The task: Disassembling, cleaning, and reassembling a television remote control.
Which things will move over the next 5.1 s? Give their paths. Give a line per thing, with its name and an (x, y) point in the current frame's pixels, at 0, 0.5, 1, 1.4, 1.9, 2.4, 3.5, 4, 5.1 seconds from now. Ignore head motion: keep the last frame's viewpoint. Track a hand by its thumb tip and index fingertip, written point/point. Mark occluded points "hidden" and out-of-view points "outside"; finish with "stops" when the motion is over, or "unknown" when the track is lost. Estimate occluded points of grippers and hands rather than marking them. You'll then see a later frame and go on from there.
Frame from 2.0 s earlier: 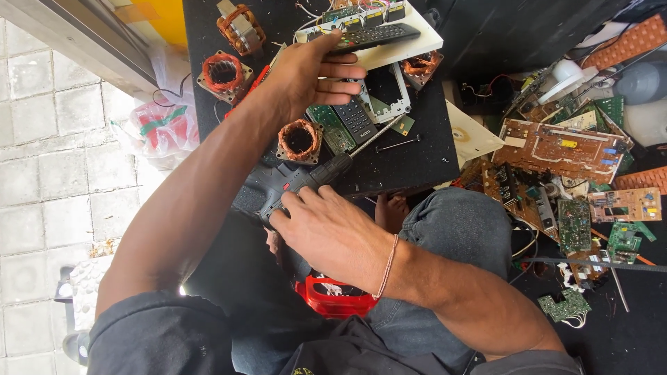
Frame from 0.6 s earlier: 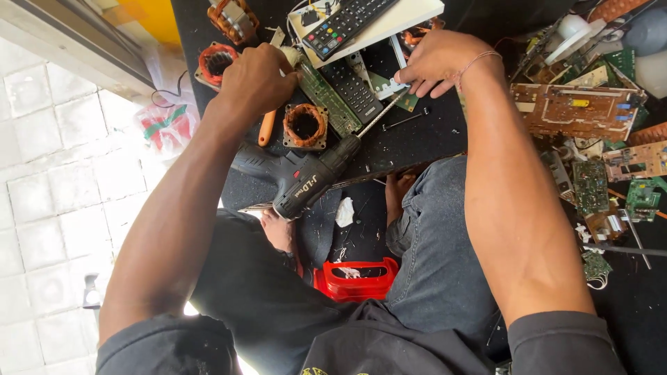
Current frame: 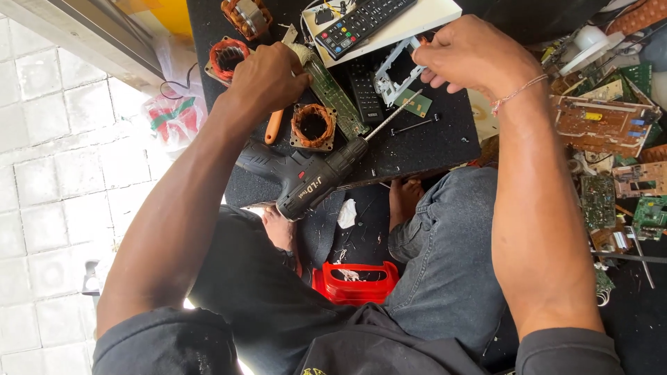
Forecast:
black remote control body with rubber keypad: (365, 92) (365, 92) (351, 72) (350, 71) (372, 67) (390, 73) (399, 66) (393, 62) (391, 39)
silver metal frame bracket: (399, 71) (396, 76) (392, 72) (393, 70) (399, 83) (389, 107) stops
left hand: (310, 78)/(298, 76) (357, 101)/(345, 98) (371, 124)/(362, 90) (368, 94)/(363, 98) (342, 83)/(353, 65) (335, 104)/(347, 68) (371, 106)/(383, 77) (372, 103)/(382, 70) (356, 67)/(375, 21)
right hand: (419, 55)/(420, 77) (419, 76)/(445, 90) (407, 73)/(430, 58) (406, 71)/(428, 51) (412, 79)/(426, 74) (390, 51)/(379, 99) (405, 28)/(372, 50) (410, 24)/(377, 48) (422, 12)/(405, 8)

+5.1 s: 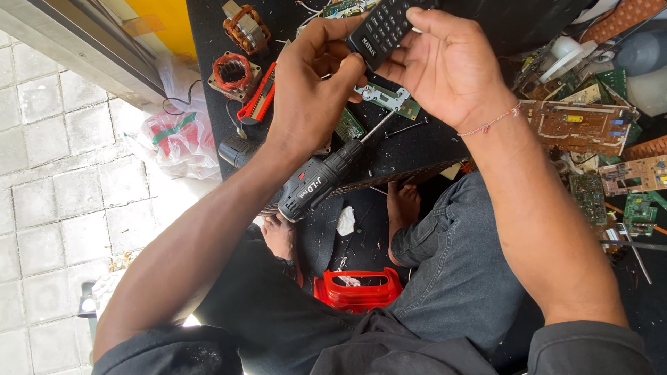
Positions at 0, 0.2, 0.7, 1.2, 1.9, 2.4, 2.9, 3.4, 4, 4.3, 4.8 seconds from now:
black remote control body with rubber keypad: (388, 26) (385, 34) (395, 37) (390, 39) (388, 36) (388, 35) (361, 59) (362, 62) (347, 66) (338, 77) (345, 74)
left hand: (355, 63)/(370, 22) (358, 67)/(369, 37) (374, 82)/(380, 52) (368, 90)/(383, 36) (360, 82)/(375, 43) (381, 71)/(371, 38) (351, 72)/(365, 39) (352, 75)/(372, 22) (341, 65)/(337, 38) (302, 32)/(304, 50) (329, 75)/(336, 58)
right hand: (411, 15)/(396, 13) (408, 13)/(394, 22) (393, 22)/(390, 29) (392, 31)/(385, 17) (398, 39)/(381, 18) (384, 66)/(372, 31) (354, 98)/(339, 33) (354, 102)/(339, 39) (351, 111)/(335, 35) (343, 126)/(321, 52) (350, 122)/(329, 52)

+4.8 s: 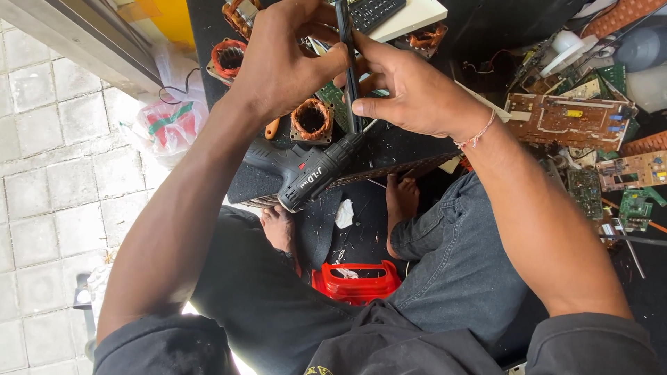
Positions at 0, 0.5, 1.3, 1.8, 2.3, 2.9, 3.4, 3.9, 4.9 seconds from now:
black remote control body with rubber keypad: (348, 57) (356, 53) (377, 49) (385, 49) (385, 51) (375, 58) (375, 59) (381, 60) (378, 54)
black remote back cover: hidden (344, 68) (321, 61) (322, 78) (322, 102) (317, 115) stops
left hand: (332, 58)/(339, 40) (324, 42)/(334, 24) (291, 6)/(293, 20) (317, 29)/(329, 24) (321, 51)/(311, 32) (349, 27)/(338, 23) (342, 17)/(330, 45) (350, 44)/(353, 19) (346, 48)/(354, 27)
right hand: (351, 108)/(331, 35) (361, 103)/(326, 49) (374, 65)/(357, 48) (372, 44)/(368, 37) (371, 46)/(372, 40) (356, 46)/(357, 53) (359, 31)/(359, 41) (371, 31)/(376, 48) (369, 29)/(376, 51)

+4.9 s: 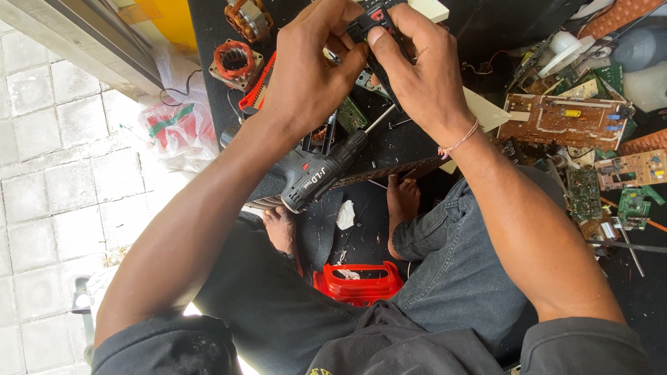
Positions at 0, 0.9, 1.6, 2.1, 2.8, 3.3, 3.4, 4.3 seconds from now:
black remote control body with rubber keypad: (384, 54) (390, 68) (383, 69) (376, 49) (375, 45) (373, 45) (374, 45) (377, 40)
left hand: (351, 49)/(360, 27) (359, 34)/(373, 26) (344, 27)/(365, 21) (354, 28)/(338, 28) (348, 26)/(331, 25) (347, 20)/(333, 19) (346, 21)/(333, 21) (370, 53)/(356, 51)
right hand: (374, 29)/(381, 51) (387, 25)/(404, 58) (370, 52)/(367, 53) (368, 71)/(370, 73) (376, 68)/(364, 63) (374, 66)/(364, 58) (373, 67)/(364, 58) (371, 81)/(368, 56)

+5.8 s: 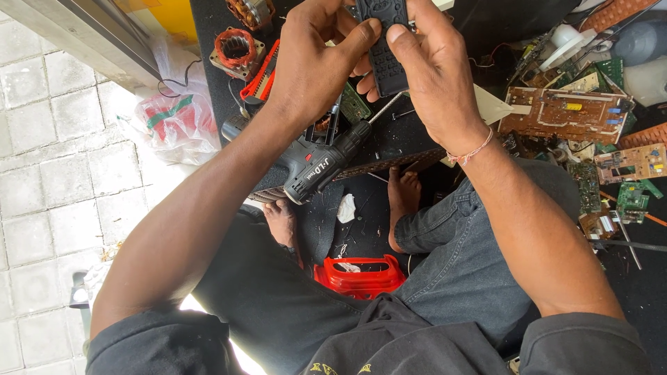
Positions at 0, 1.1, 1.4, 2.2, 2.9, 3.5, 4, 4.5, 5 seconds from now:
black remote control body with rubber keypad: (386, 31) (369, 30) (370, 35) (365, 36) (369, 35) (365, 42) (363, 43) (361, 39) (344, 44)
left hand: (374, 23)/(370, 29) (371, 16)/(349, 16) (372, 16)/(340, 25) (370, 7)/(349, 11) outside (363, 2)/(348, 5) (352, 6)/(342, 12) outside/(353, 6) outside
right hand: (389, 27)/(374, 24) (379, 36)/(372, 47) (385, 35)/(372, 53) (386, 45)/(374, 17) (387, 46)/(374, 14) (382, 52)/(375, 20) (378, 55)/(376, 19) (381, 59)/(380, 23) (370, 67)/(350, 76)

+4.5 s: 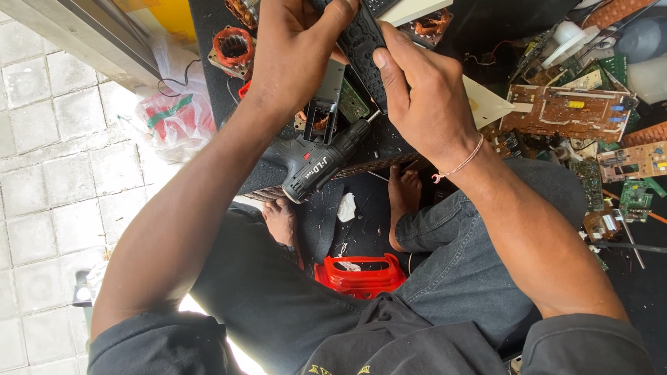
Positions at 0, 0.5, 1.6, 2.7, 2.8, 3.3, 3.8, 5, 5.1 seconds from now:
black remote control body with rubber keypad: (360, 36) (342, 41) (385, 20) (392, 21) (388, 21) (388, 22) (382, 25) (373, 32) (372, 33)
left hand: outside/(352, 3) outside (385, 32)/(383, 24) (372, 60)/(379, 32) (374, 60)/(378, 30) (365, 43)/(361, 42) (347, 23)/(345, 51) outside/(343, 12) outside/(344, 13)
right hand: (380, 56)/(379, 20) (368, 64)/(349, 73) (399, 59)/(381, 37) (391, 59)/(384, 43) (386, 67)/(383, 45) (383, 66)/(379, 44) (378, 68)/(369, 46) (374, 85)/(372, 71) (372, 87)/(368, 70)

